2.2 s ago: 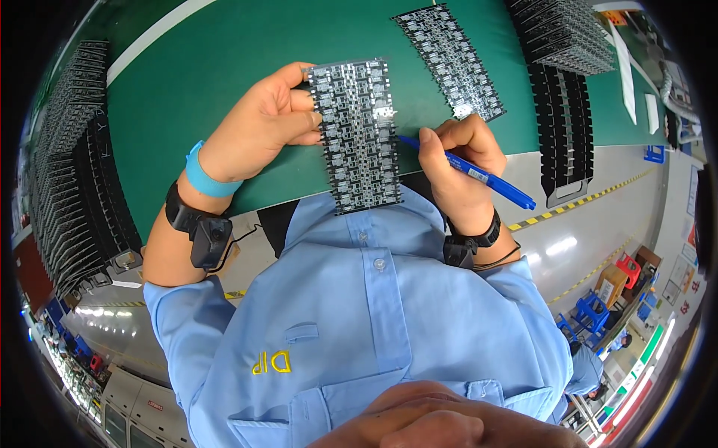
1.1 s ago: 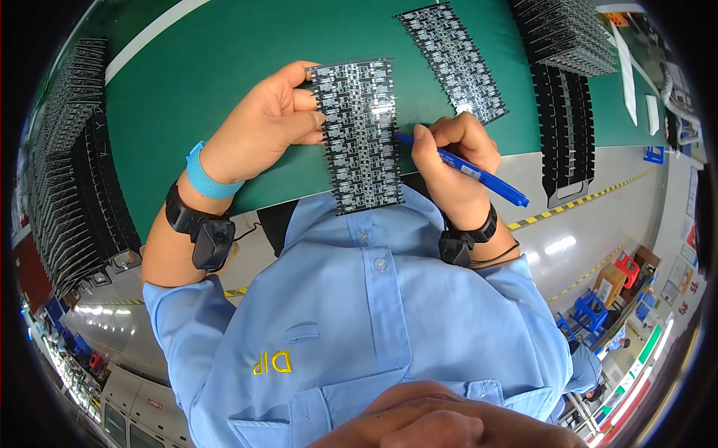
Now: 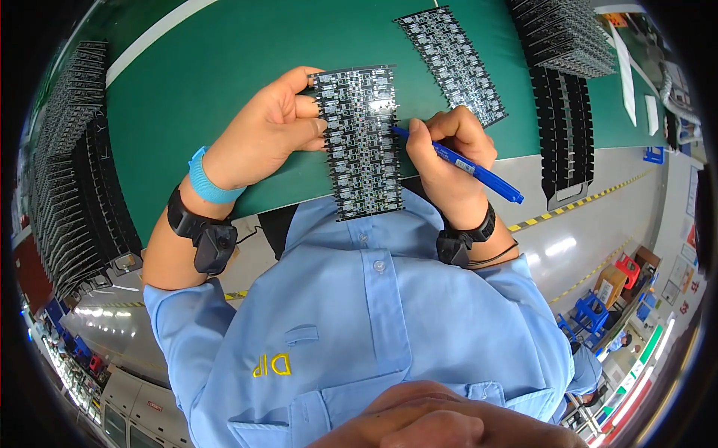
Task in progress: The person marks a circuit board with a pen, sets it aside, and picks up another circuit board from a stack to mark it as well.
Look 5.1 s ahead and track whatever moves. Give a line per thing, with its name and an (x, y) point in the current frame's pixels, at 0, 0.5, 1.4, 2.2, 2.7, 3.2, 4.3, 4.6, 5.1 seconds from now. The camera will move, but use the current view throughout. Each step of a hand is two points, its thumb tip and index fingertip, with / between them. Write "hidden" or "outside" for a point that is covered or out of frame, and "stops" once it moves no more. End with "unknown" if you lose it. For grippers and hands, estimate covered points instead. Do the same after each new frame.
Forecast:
blue marker pen: (461, 164) (470, 162) hidden (466, 149) (463, 147) (463, 146) (464, 136) (479, 139) (503, 146)
right hand: (410, 125)/(433, 142) (424, 121)/(446, 140) unknown

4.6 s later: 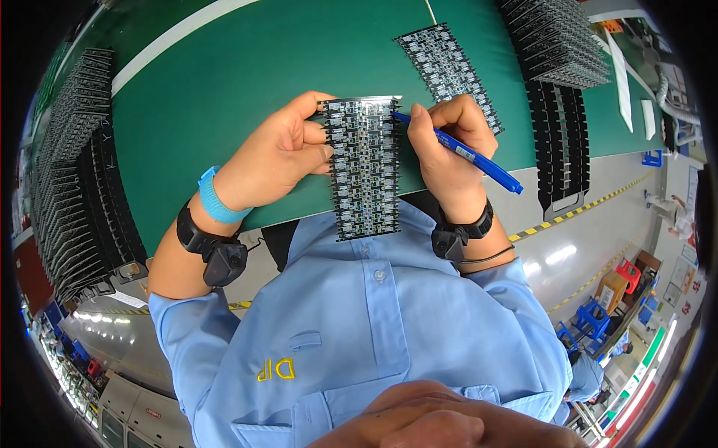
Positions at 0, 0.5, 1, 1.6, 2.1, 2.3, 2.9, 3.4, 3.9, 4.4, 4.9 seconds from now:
blue marker pen: (475, 155) (498, 161) (457, 129) (401, 133) (427, 138) (411, 133) (610, 137) (572, 98) (569, 94) (569, 83) (608, 138)
circuit board panel: hidden (362, 164) (340, 104) (330, 97) (359, 100) (352, 110) (595, 105) (559, 79) (552, 76) hidden hidden
circuit board panel: (448, 74) (448, 74) (442, 68) (336, 89) (360, 93) (352, 102) (594, 99) (557, 72) (549, 69) hidden hidden

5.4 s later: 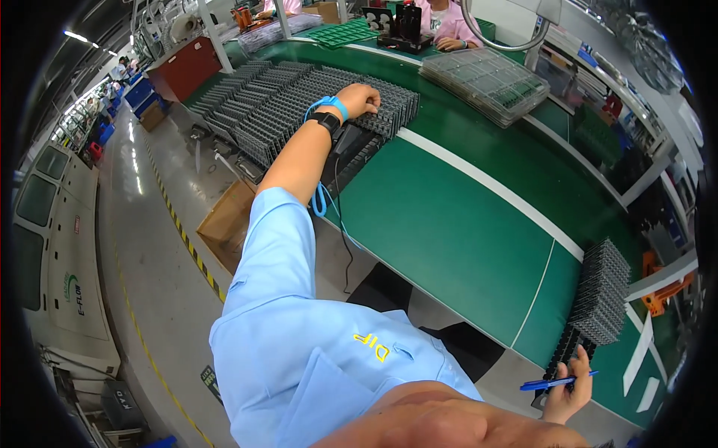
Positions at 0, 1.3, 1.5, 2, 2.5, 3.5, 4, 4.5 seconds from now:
blue marker pen: (558, 382) (498, 331) (497, 329) (494, 331) (500, 326) (521, 304) (521, 308) (507, 299)
circuit board panel: hidden (398, 125) (408, 180) (413, 185) (464, 225) (474, 291) (478, 294) (476, 302)
circuit board panel: hidden (399, 128) (410, 184) (416, 189) (435, 190) stops
left hand: (373, 111)/(373, 103) (387, 115)/(388, 110) (409, 165)/(406, 165) (399, 202)/(403, 165) (457, 219)/(465, 223) (487, 279)/(499, 272) (491, 281)/(503, 272) (484, 283)/(498, 278)
right hand: (565, 364)/(575, 361) (500, 315)/(506, 318) (499, 313)/(505, 315) (499, 315)/(504, 317) (503, 303)/(515, 305) (512, 275)/(517, 275) (507, 280)/(516, 282) (493, 274)/(503, 280)

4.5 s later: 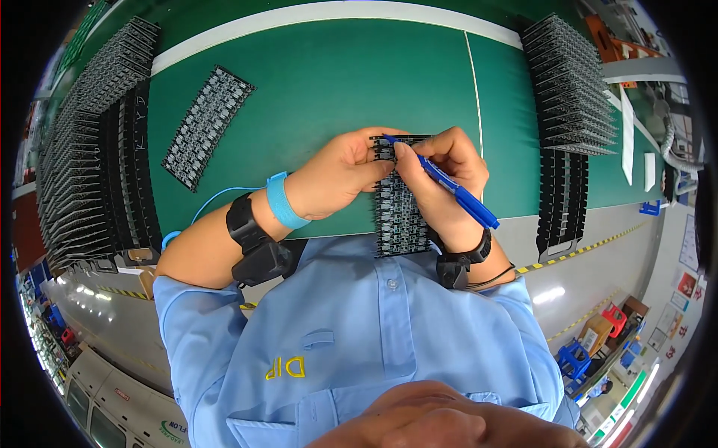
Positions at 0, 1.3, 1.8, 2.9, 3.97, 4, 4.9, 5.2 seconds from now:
blue marker pen: (444, 180) (444, 188) (443, 188) (444, 196) (446, 208) (446, 207) (448, 208) (448, 219)
right hand: (401, 151)/(421, 154) (400, 150)/(423, 165) (401, 149)/(423, 165) (401, 159)/(423, 172) (408, 173)/(428, 187) (407, 173)/(426, 187) (408, 172)/(428, 186) (408, 181)/(427, 195)

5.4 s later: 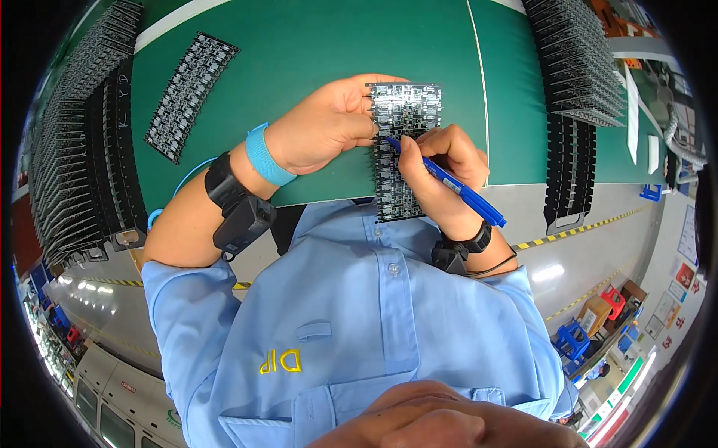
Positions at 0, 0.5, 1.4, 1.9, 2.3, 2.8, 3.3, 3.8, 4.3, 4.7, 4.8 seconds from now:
blue marker pen: (448, 181) (444, 178) (444, 190) (456, 193) (449, 185) (447, 187) (445, 187) (453, 200) (445, 199) (452, 203) (451, 209)
circuit board panel: (404, 150) (404, 150) (405, 149) (406, 150) (402, 134) stops
left hand: (386, 128)/(415, 89) (379, 134)/(415, 91) (378, 129)/(415, 89) (384, 124)/(414, 86) (378, 105)/(404, 69) (382, 117)/(407, 66) (379, 120)/(408, 68) (376, 120)/(405, 74) stops
right hand: (402, 141)/(424, 156) (402, 140)/(423, 154) (401, 154)/(422, 167) (411, 160)/(434, 172) (405, 148)/(425, 163) (403, 148)/(425, 162) (401, 148)/(423, 163) (411, 161)/(431, 176) (401, 161)/(423, 175) (407, 167)/(429, 181) (407, 173)/(428, 186)

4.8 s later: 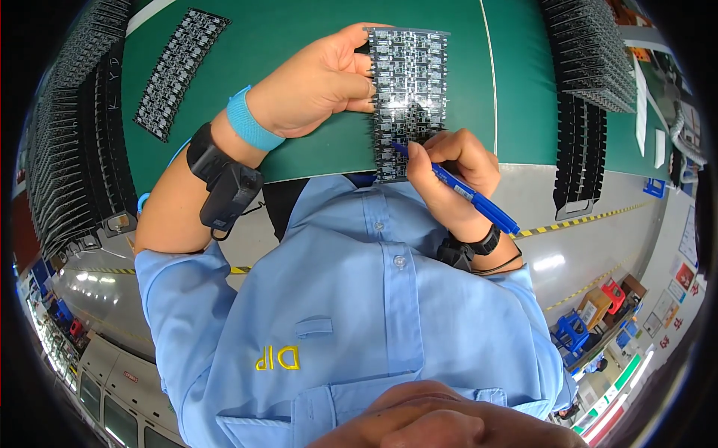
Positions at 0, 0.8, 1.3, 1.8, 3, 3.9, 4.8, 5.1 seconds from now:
blue marker pen: (458, 187) (450, 187) (450, 199) hidden (451, 211) (492, 195) stops
circuit board panel: (408, 103) (409, 104) (408, 103) (408, 103) (407, 104) (393, 95) stops
left hand: (377, 87)/(406, 43) (379, 83)/(407, 38) (375, 81)/(403, 38) (380, 80)/(407, 38) (379, 79)/(405, 36) (364, 73)/(390, 25) stops
right hand: (410, 147)/(433, 161) (405, 148)/(427, 162) (405, 163)/(427, 175) unknown

